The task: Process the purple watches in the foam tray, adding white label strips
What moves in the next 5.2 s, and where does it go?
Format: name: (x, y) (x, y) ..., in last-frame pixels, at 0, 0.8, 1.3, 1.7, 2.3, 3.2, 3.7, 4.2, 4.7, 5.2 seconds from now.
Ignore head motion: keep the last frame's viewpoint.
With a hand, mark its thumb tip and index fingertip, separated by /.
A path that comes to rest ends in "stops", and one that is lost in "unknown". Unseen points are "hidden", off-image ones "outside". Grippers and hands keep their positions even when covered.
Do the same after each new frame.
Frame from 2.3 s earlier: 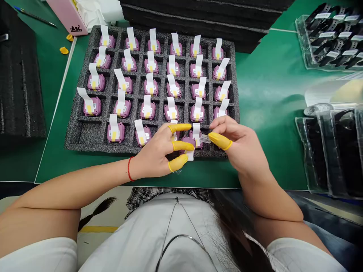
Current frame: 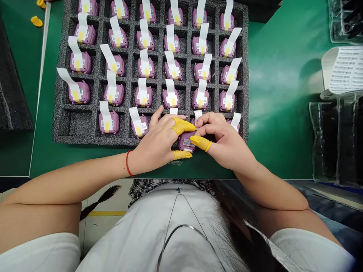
black foam tray of white-tagged watches: (152, 66) (152, 66) (152, 66) (152, 66) (152, 66) (159, 94) (160, 111) (198, 124) (205, 126) (221, 146)
purple watch with white tag: (187, 141) (187, 143) (188, 142) (186, 141) (189, 142) (75, 122) (71, 151) (87, 172) (91, 178) (61, 210)
left hand: (191, 152)/(193, 131) (190, 151)/(192, 132) (192, 152)/(192, 132) (191, 151)/(192, 129) (180, 153)/(196, 132) (66, 117)/(59, 97) (50, 139)/(62, 117) (63, 172)/(80, 142) (76, 186)/(90, 196) (30, 219)/(22, 165)
right hand: (191, 139)/(194, 143) (192, 138)/(194, 144) (194, 136)/(201, 137) (184, 133)/(193, 134) (202, 122)/(198, 130) (251, 99)/(242, 103) (261, 133)/(257, 120) (308, 152)/(306, 133) (325, 161)/(333, 138) unknown

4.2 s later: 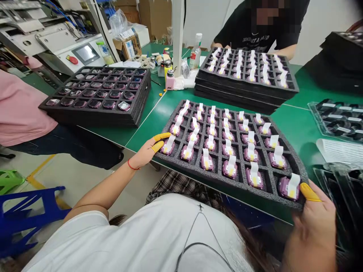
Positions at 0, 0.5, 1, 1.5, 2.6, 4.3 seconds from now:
black foam tray of white-tagged watches: (224, 147) (228, 148) (238, 149) (326, 48) (255, 56) (257, 66)
purple watch with white tag: (167, 148) (170, 150) (163, 153) (190, 62) hidden hidden
left hand: (164, 142)/(169, 135) (166, 149)/(163, 160) (159, 149)/(161, 133) (185, 59)/(190, 30) (212, 58)/(209, 46) unknown
right hand: (295, 182)/(295, 173) (299, 182)/(303, 172) unknown

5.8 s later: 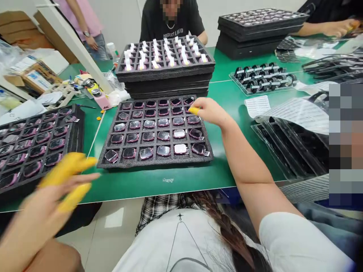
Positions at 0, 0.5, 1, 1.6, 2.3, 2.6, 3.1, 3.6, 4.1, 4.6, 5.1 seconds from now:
purple watch with white tag: (181, 149) (180, 149) (176, 157) (167, 155) (170, 152) (170, 153) (170, 152) (170, 155) stops
small grey barcode sticker: hidden hidden hidden hidden hidden hidden hidden (174, 151) (172, 156) (171, 158) (171, 159)
right hand: (191, 113)/(192, 115) (185, 151)/(185, 149) (177, 152)/(173, 157) (167, 154)/(168, 154) (172, 156)/(168, 157) (173, 156)/(171, 161) (173, 159)/(173, 163) (175, 149)/(179, 153) (174, 152)/(177, 155) (173, 156)/(175, 158) (173, 156)/(175, 159)

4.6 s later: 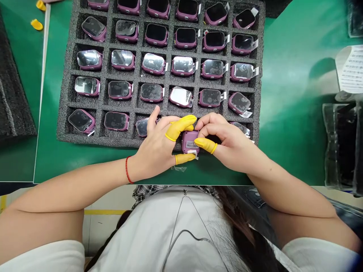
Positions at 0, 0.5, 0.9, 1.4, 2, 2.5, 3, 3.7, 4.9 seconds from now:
purple watch with white tag: (191, 142) (191, 142) (190, 142) (191, 142) (195, 135) (218, 133) hidden hidden (209, 132)
purple watch with white tag: (240, 130) (240, 130) (240, 130) (240, 130) (240, 130) (233, 128) (200, 142) (195, 141) (190, 136)
small grey barcode sticker: (192, 144) (192, 144) (192, 144) (192, 144) (194, 137) hidden hidden hidden hidden
left hand: (199, 154)/(197, 123) (199, 155)/(198, 122) (199, 156)/(197, 122) (198, 156)/(198, 123) (197, 144)/(202, 123) (220, 132)/(233, 101) (201, 157)/(215, 131) (193, 140)/(194, 141) (187, 145)/(189, 148)
right hand: (196, 141)/(199, 146) (196, 141)/(199, 146) (197, 140)/(199, 146) (196, 137)/(199, 133) (237, 118)/(230, 124) (243, 137)/(236, 129) (199, 147)/(203, 149) (206, 145)/(199, 153) (212, 144)/(214, 145)

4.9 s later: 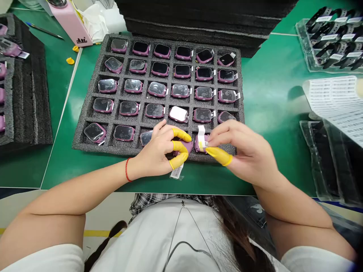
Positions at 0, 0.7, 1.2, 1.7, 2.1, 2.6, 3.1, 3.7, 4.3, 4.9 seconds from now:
purple watch with white tag: (187, 147) (186, 149) (185, 147) (184, 152) (184, 153) (184, 153) (184, 153) (185, 152) (205, 150) (231, 144)
small grey barcode sticker: hidden hidden hidden (189, 151) (184, 154) (184, 155) (184, 154) (185, 154) (207, 154) (233, 148)
left hand: (184, 154)/(185, 157) (188, 156)/(191, 156) (186, 158)/(187, 162) (186, 162)/(192, 136) (189, 162)/(192, 131) (190, 162)/(192, 133) (191, 163)/(192, 132) (191, 162)/(192, 134) (186, 159)/(198, 135) (225, 124)/(231, 119)
right hand: (202, 152)/(204, 152) (189, 159)/(186, 157) (206, 152)/(208, 156) (192, 148)/(195, 155) (188, 152)/(190, 157) (188, 152)/(190, 157) (188, 152)/(190, 157) (193, 149)/(195, 152) (207, 146)/(210, 141) (258, 129)/(250, 131)

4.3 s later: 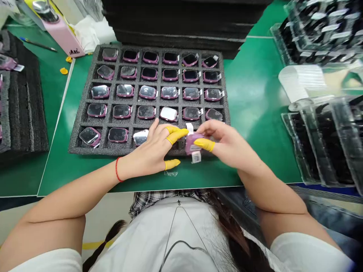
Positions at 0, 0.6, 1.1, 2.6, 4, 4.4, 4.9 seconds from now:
purple watch with white tag: (194, 144) (219, 138) stops
purple watch with white tag: (214, 115) (218, 119) (190, 140) (182, 140) (179, 149) (179, 148) (181, 145)
small grey barcode sticker: (195, 147) (220, 141) stops
left hand: (178, 154)/(187, 131) (213, 120)/(218, 115) (193, 140)/(196, 143) (178, 149)/(189, 148) (181, 160)/(183, 132) (183, 160)/(185, 134) (179, 147)/(178, 149)
right hand: (194, 140)/(198, 135) (240, 122)/(234, 124) (195, 143)/(197, 136) (189, 150)/(187, 155) (183, 148)/(185, 153) (183, 147)/(186, 152) (187, 144)/(191, 150)

